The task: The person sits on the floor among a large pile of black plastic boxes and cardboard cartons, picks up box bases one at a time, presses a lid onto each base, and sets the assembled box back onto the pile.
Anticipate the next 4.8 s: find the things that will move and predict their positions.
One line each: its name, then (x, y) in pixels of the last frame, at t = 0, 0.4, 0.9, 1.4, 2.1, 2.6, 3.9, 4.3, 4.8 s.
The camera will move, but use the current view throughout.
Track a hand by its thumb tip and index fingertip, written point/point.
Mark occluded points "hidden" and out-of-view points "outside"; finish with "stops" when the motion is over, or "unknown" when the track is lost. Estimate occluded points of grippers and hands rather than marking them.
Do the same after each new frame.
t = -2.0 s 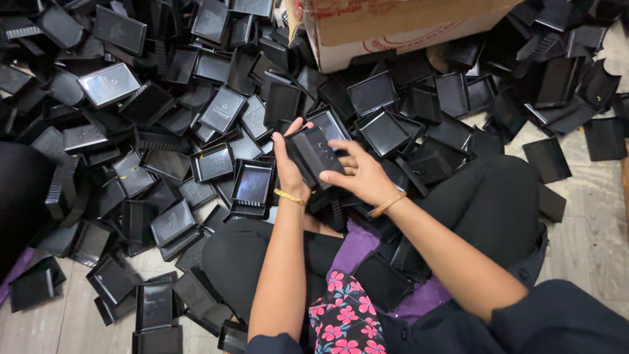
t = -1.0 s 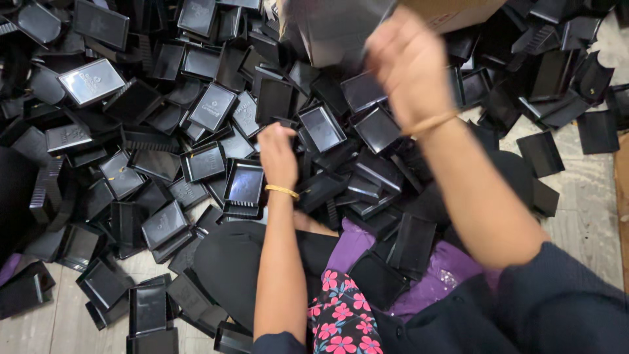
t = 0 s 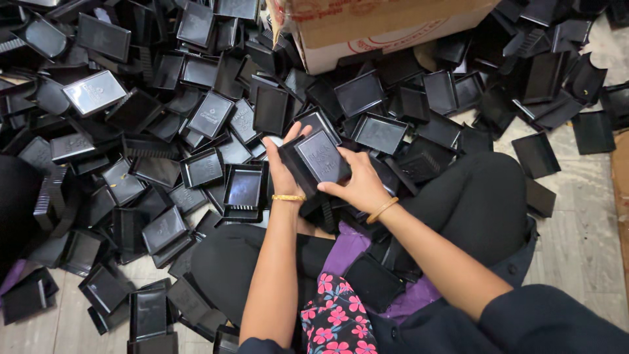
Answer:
black ribbed plastic lid: (322, 157) (318, 157) (313, 161) (293, 158) hidden hidden hidden hidden hidden
black plastic box base: hidden hidden hidden hidden (293, 149) (306, 158) (309, 176) hidden hidden
black ribbed plastic lid: hidden hidden hidden hidden hidden (371, 157) (313, 166) hidden hidden
left hand: (264, 141)/(298, 125) (272, 137)/(301, 125) (274, 131)/(308, 123) (242, 142)/(273, 151) (286, 130)/(282, 117) (273, 133)/(300, 125) (261, 137)/(287, 151) (350, 158)/(347, 150) (319, 143)/(307, 118)
right hand: (322, 188)/(339, 146) (323, 183)/(326, 145) (326, 176)/(318, 155) (315, 179)/(322, 158) (320, 173)/(319, 165) (356, 172)/(368, 138) (322, 192)/(333, 174) (386, 61)/(381, 64) (405, 163)/(412, 150)

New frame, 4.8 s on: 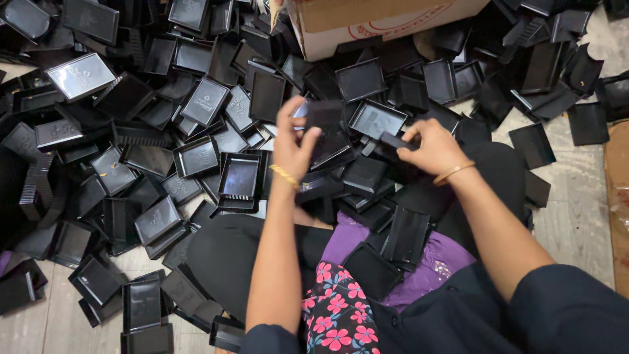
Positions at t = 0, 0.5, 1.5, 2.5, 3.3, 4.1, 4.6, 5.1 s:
black plastic box base: (322, 126) (298, 145) (305, 56) hidden hidden hidden hidden hidden
black ribbed plastic lid: (398, 142) (315, 138) (309, 49) hidden hidden hidden hidden hidden
black plastic box base: hidden hidden hidden (277, 145) (298, 154) (300, 152) (308, 162) (298, 115)
black ribbed plastic lid: hidden hidden hidden (349, 154) (324, 127) (311, 145) (314, 157) (301, 110)
left hand: (317, 133)/(304, 106) (269, 116)/(295, 103) (277, 116)/(291, 127) (239, 123)/(265, 105) (277, 117)/(311, 111) (276, 119)/(303, 109) (284, 118)/(308, 133) (252, 124)/(273, 124)
right hand: (402, 153)/(409, 140) (313, 145)/(325, 113) (332, 69)/(337, 72) (353, 172)/(358, 134) (348, 132)/(313, 131) (318, 161)/(320, 145) (322, 163)/(315, 165) (318, 132)/(336, 119)

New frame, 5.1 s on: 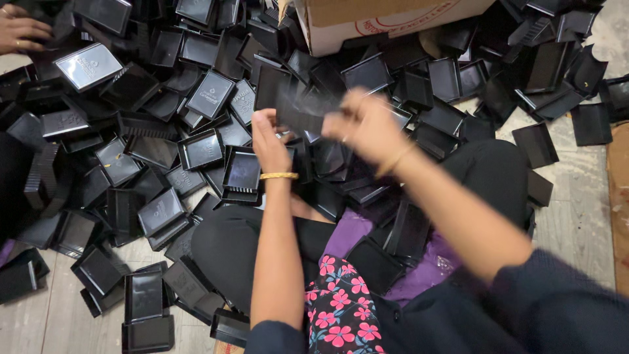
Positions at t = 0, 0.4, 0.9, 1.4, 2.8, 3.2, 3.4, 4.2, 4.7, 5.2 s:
black plastic box base: hidden hidden (292, 118) (307, 143) hidden hidden hidden hidden hidden hidden
black ribbed plastic lid: hidden hidden (360, 86) (319, 137) hidden hidden hidden hidden hidden hidden
black plastic box base: hidden hidden hidden hidden hidden (320, 152) (312, 124) (327, 137) (315, 144) (316, 143)
black ribbed plastic lid: hidden hidden hidden hidden hidden hidden (364, 171) (351, 114) (326, 127) (329, 128)
left hand: (257, 118)/(277, 119) (318, 151)/(314, 152) (275, 120)/(254, 98) (288, 116)/(308, 101) (308, 128)/(301, 135) (310, 153)/(304, 138) (305, 149)/(292, 115) (321, 140)/(319, 110) (287, 115)/(307, 107) (289, 118)/(306, 101)
right hand: (322, 128)/(341, 115) (322, 118)/(305, 95) (358, 94)/(363, 77) (315, 146)/(318, 121) outside/(420, 3) (376, 186)/(374, 178) (379, 160)/(380, 153) (351, 141)/(365, 124) (324, 153)/(332, 117) (332, 154)/(333, 117)

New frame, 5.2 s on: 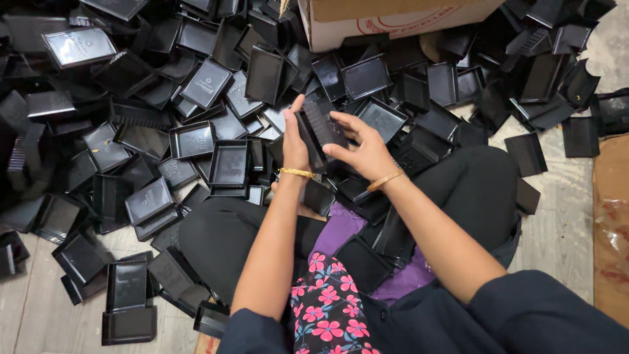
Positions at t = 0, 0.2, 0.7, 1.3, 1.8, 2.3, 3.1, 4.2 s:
black plastic box base: (311, 140) (309, 142) (320, 152) hidden hidden hidden hidden hidden
black plastic box base: hidden hidden hidden hidden (308, 126) (297, 139) (302, 145) hidden
black ribbed plastic lid: hidden hidden hidden hidden (338, 136) (313, 133) (311, 140) hidden
left hand: (285, 113)/(303, 97) (286, 113)/(305, 99) (301, 110)/(299, 125) (268, 147)/(257, 146) (297, 123)/(282, 107) (278, 110)/(296, 97) (284, 114)/(305, 108) (287, 131)/(281, 126)
right hand: (326, 152)/(329, 115) (324, 159)/(327, 122) (340, 148)/(331, 142) (359, 84)/(345, 69) (348, 142)/(351, 135) (315, 148)/(321, 115) (313, 158)/(313, 128) (347, 170)/(352, 161)

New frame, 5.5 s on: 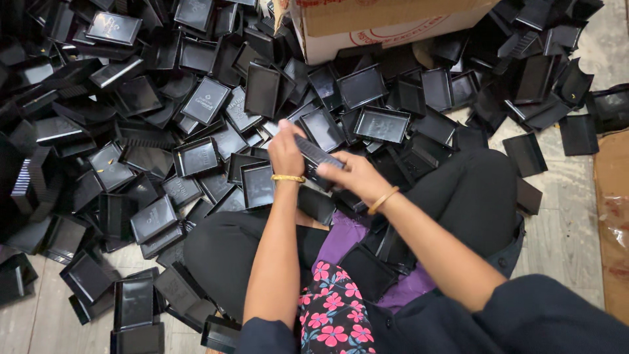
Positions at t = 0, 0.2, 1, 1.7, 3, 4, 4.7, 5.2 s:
black plastic box base: hidden hidden (305, 125) (258, 145) (311, 156) hidden hidden hidden
black ribbed plastic lid: hidden hidden (364, 123) (354, 129) (319, 148) hidden hidden hidden
black ribbed plastic lid: hidden hidden hidden hidden hidden (350, 185) (326, 140) (321, 141)
left hand: (283, 122)/(304, 138) (269, 127)/(292, 140) (300, 141)/(289, 125) (218, 127)/(237, 119) (289, 123)/(306, 125) (303, 136)/(288, 127) (278, 122)/(305, 117) (281, 122)/(306, 116)
right hand: (321, 171)/(321, 160) (317, 180)/(325, 162) (369, 146)/(373, 127) (343, 148)/(366, 113) (322, 153)/(316, 141) (355, 177)/(334, 162) (335, 151)/(335, 123) (323, 162)/(332, 128)

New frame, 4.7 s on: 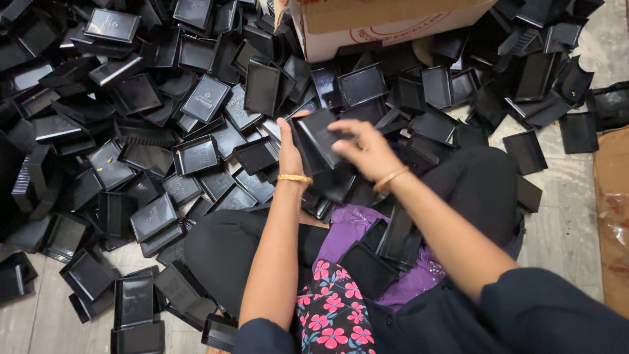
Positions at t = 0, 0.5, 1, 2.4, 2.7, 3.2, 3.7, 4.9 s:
black plastic box base: (307, 148) (307, 146) (311, 163) hidden hidden hidden hidden hidden
black ribbed plastic lid: (326, 138) (321, 139) (317, 153) hidden hidden hidden hidden hidden
black plastic box base: hidden hidden hidden (305, 150) (310, 146) (311, 164) hidden hidden
black ribbed plastic lid: hidden hidden hidden (329, 146) (322, 138) (316, 156) hidden hidden
black plastic box base: hidden hidden hidden hidden hidden hidden (231, 140) (277, 134)
left hand: (278, 120)/(305, 115) (281, 120)/(306, 114) (285, 117)/(304, 126) (293, 128)/(293, 113) (284, 119)/(301, 108) (270, 121)/(297, 136) (253, 135)/(229, 130) (271, 123)/(264, 117)
right hand: (335, 149)/(335, 121) (323, 160)/(332, 126) (324, 163)/(317, 154) (325, 168)/(334, 122) (314, 166)/(328, 126) (317, 181)/(322, 162) (417, 19)/(394, 17) (334, 157)/(340, 146)

